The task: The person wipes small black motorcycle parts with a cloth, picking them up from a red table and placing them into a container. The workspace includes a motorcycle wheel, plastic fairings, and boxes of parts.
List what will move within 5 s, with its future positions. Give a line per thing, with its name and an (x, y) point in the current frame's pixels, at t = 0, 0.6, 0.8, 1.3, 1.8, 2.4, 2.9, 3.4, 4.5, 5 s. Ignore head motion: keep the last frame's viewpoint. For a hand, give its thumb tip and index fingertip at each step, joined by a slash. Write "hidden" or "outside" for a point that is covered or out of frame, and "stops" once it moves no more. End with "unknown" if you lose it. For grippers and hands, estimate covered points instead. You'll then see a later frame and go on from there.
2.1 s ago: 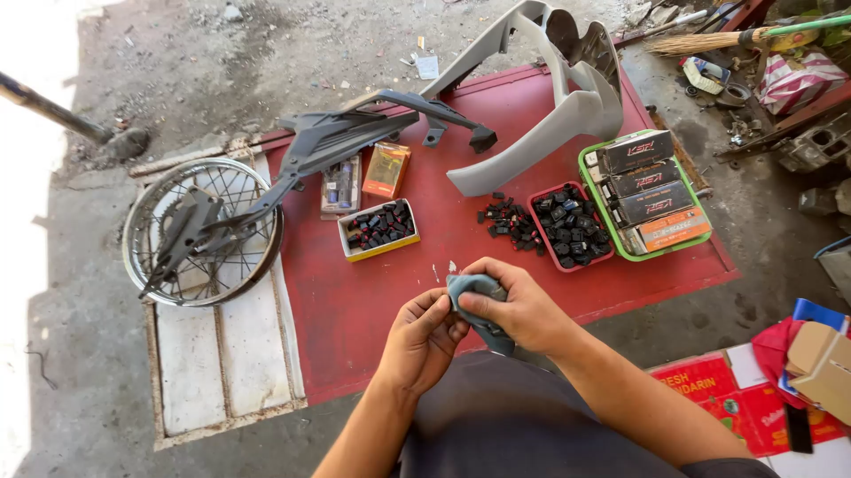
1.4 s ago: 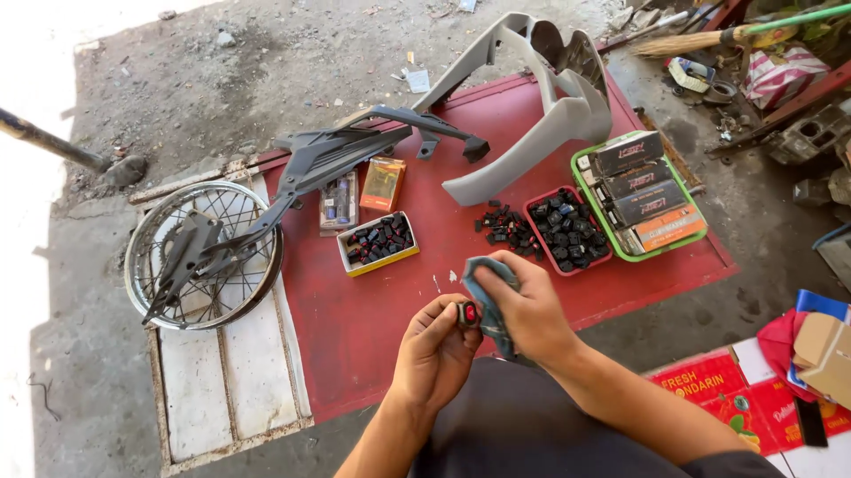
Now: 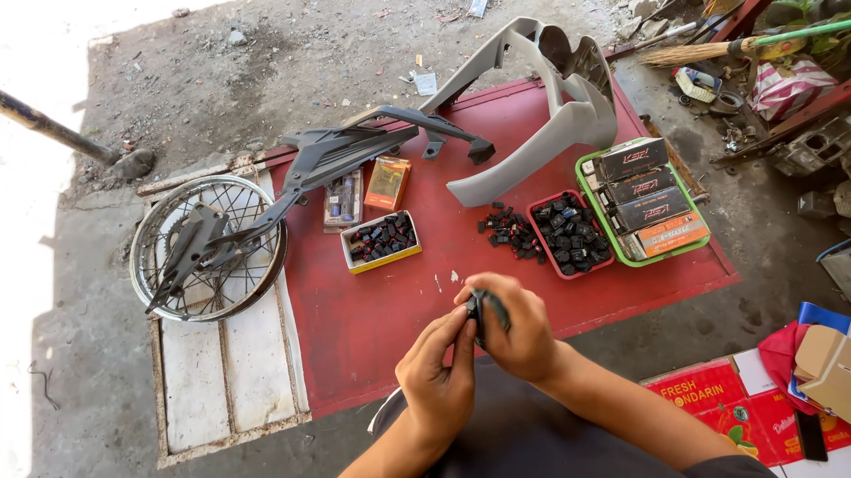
blue-grey cloth: (492, 315) (487, 311) (481, 317) (482, 313) (464, 317) (412, 320) (431, 300) (509, 276) (485, 295) (472, 324)
small black switch with red button: (472, 307) (462, 308) (459, 301) (462, 308) (422, 301) (399, 297) hidden hidden hidden hidden
handful of black and red switches: hidden hidden hidden hidden hidden hidden hidden (498, 262) (463, 303) (436, 337)
left hand: (471, 329)/(465, 311) (469, 324)/(452, 299) (460, 324)/(456, 298) (465, 323)/(468, 300) (445, 322)/(445, 304) (392, 301)/(392, 297) (428, 289)/(426, 287) (500, 274)/(498, 262) (458, 284)/(476, 291) (437, 314)/(449, 317)
right hand: (478, 300)/(474, 278) (477, 291)/(464, 293) (475, 303)/(460, 279) (470, 283)/(469, 297) (450, 284)/(444, 303) (396, 296)/(400, 298) (440, 275)/(443, 269) (502, 276)/(522, 264) (473, 290)/(476, 277) (462, 298)/(461, 293)

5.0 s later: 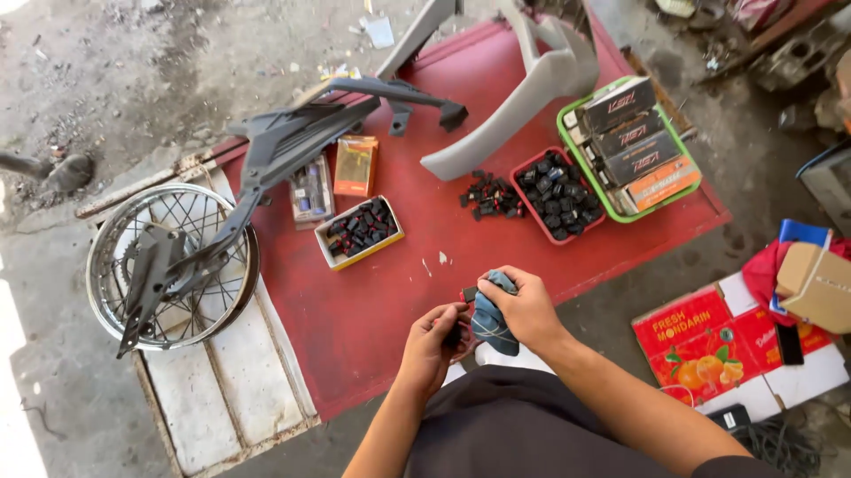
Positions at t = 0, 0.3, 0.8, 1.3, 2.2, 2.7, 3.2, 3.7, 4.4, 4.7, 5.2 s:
blue-grey cloth: (493, 313) (493, 336) outside (499, 408) (517, 386) (533, 387) (542, 411) (519, 355) (526, 322) (531, 319) (558, 290)
handful of black and red switches: (455, 332) (431, 318) (427, 348) (433, 390) (443, 372) (444, 379) (448, 402) (443, 367) (464, 324) (469, 319) (454, 299)
left hand: (452, 307)/(465, 307) (434, 308)/(441, 301) (438, 346)/(451, 332) (465, 377)/(456, 345) (461, 344)/(456, 327) (481, 367)/(475, 327) (505, 395)/(489, 346) (487, 349)/(485, 321) (505, 297)/(504, 281) (510, 295)/(510, 277) (495, 285)/(493, 268)
right hand: (478, 287)/(476, 281) (474, 309)/(470, 295) outside (477, 401)/(454, 377) (481, 364)/(464, 338) (497, 365)/(481, 340) (504, 386)/(491, 365) (496, 347)/(502, 291) (505, 276)/(493, 272) (512, 273)/(499, 267) (601, 262)/(549, 215)

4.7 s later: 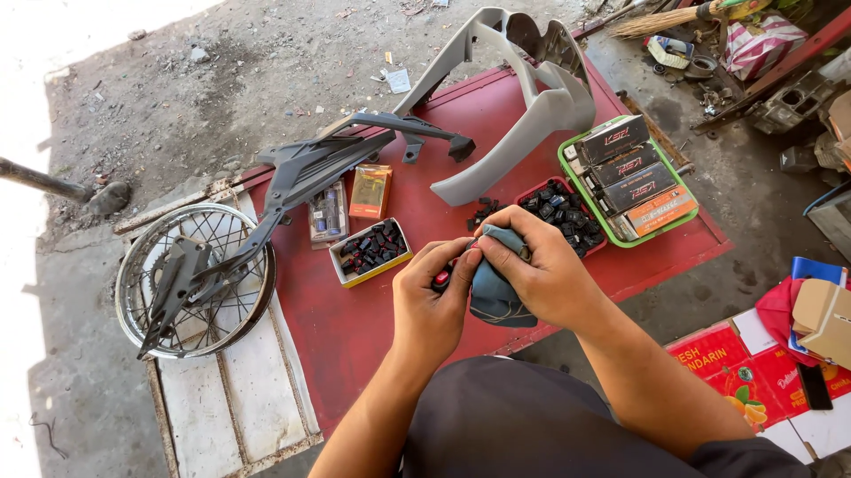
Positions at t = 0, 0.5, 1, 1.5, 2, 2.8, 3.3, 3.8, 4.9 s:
blue-grey cloth: (499, 280) (512, 243) (476, 264) (464, 269) (463, 300) (473, 289) (456, 296) (468, 301) (536, 256)
handful of black and red switches: (444, 275) (435, 265) (426, 286) (423, 287) (420, 304) (415, 302) (406, 322) (414, 321) (457, 255)
left hand: (477, 254)/(479, 241) (469, 253)/(468, 240) (466, 263)/(465, 253) (450, 269)/(449, 262) (440, 277)/(444, 270) (437, 288)/(424, 276) (441, 298)/(434, 288) (449, 297)/(445, 288) (505, 240)/(503, 225)
right hand: (482, 241)/(472, 237) (540, 212)/(507, 185) (466, 228)/(439, 240) (467, 239)/(448, 243) (446, 276)/(433, 273) (471, 246)/(459, 265) (444, 297)/(436, 293) (456, 285)/(448, 290) (513, 247)/(517, 235)

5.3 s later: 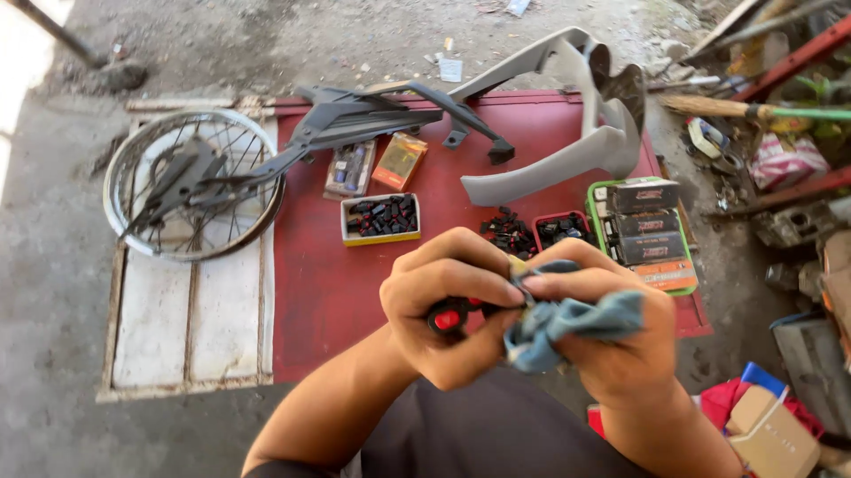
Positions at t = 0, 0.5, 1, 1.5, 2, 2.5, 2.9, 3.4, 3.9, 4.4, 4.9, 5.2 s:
blue-grey cloth: (565, 323) (525, 288) (494, 261) (470, 240) (501, 282) (485, 297) (431, 283) (460, 274) (446, 273) (505, 251) (483, 272) (493, 281)
handful of black and red switches: (456, 315) (410, 447) (391, 313) (382, 247) (463, 281) (422, 281) (414, 278) (420, 265) (427, 289) (449, 268) (455, 287) (459, 290)
left hand: (517, 318)/(515, 297) (419, 477)/(456, 416) outside/(306, 477) (425, 236)/(424, 218) (486, 270)/(484, 257) (444, 276)/(437, 270) (410, 258)/(414, 265) (414, 256)/(425, 247) (436, 278)/(443, 268) (464, 271)/(453, 234) (473, 280)/(464, 239) (471, 284)/(483, 251)

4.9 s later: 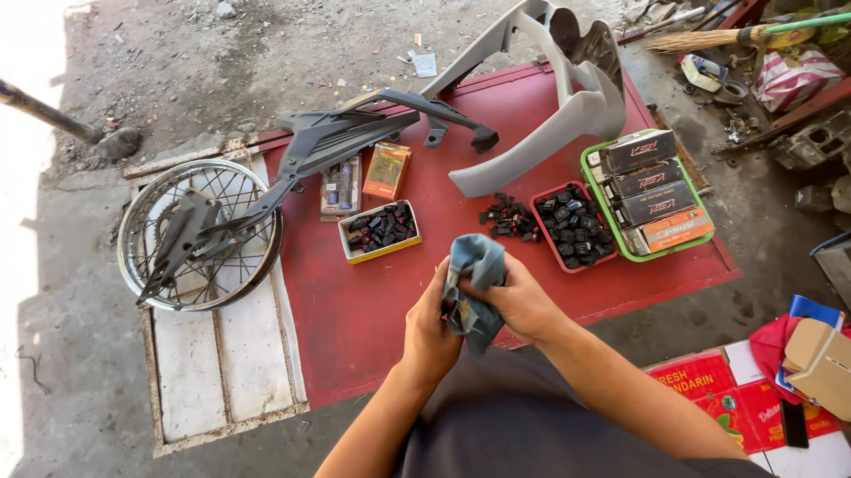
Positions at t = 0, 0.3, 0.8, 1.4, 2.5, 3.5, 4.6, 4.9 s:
blue-grey cloth: (475, 287) (486, 293) (492, 285) (474, 288) (465, 284) (423, 263) (481, 278) (480, 293)
handful of black and red switches: (448, 308) (454, 309) (453, 298) (463, 306) (459, 299) (409, 266) (451, 273) (458, 277)
left hand: (466, 297)/(448, 259) (465, 300)/(470, 265) (475, 294)/(479, 280) (491, 298)/(488, 289) (467, 296)/(466, 280) (400, 235)/(398, 234) (454, 286)/(457, 270) (464, 287)/(470, 285)
right hand: (454, 286)/(466, 268) (467, 288)/(475, 273) (485, 282)/(482, 282) (472, 289)/(465, 272) (452, 283)/(448, 271) (407, 238)/(411, 229) (472, 256)/(471, 240) (468, 274)/(464, 255)

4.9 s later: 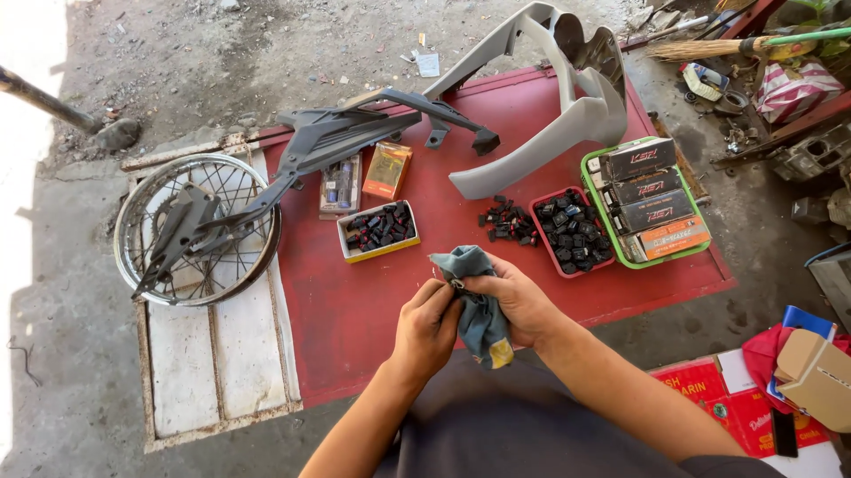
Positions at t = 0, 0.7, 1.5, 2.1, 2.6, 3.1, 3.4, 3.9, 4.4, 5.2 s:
blue-grey cloth: (476, 301) (482, 280) (474, 279) (468, 275) (500, 256) (450, 320) (430, 297) (459, 301) (444, 291) (465, 303)
handful of black and red switches: (455, 285) (466, 269) (455, 297) (449, 315) (462, 289) (431, 313) (425, 307) (416, 297) (430, 310) hidden
left hand: (460, 296)/(466, 294) (476, 294)/(483, 290) (469, 285)/(482, 297) (446, 286)/(461, 286) (454, 294)/(464, 292) (421, 298)/(427, 301) (410, 266)/(408, 269) (415, 301)/(408, 284) (437, 291)/(435, 279) (472, 307)/(469, 292)
right hand: (464, 282)/(461, 262) (485, 253)/(470, 261) (475, 286)/(478, 284) (470, 284)/(468, 254) (495, 250)/(485, 235) (423, 295)/(424, 290) (417, 264)/(421, 268) (455, 288)/(465, 267) (439, 296)/(436, 259) (462, 290)/(450, 266)

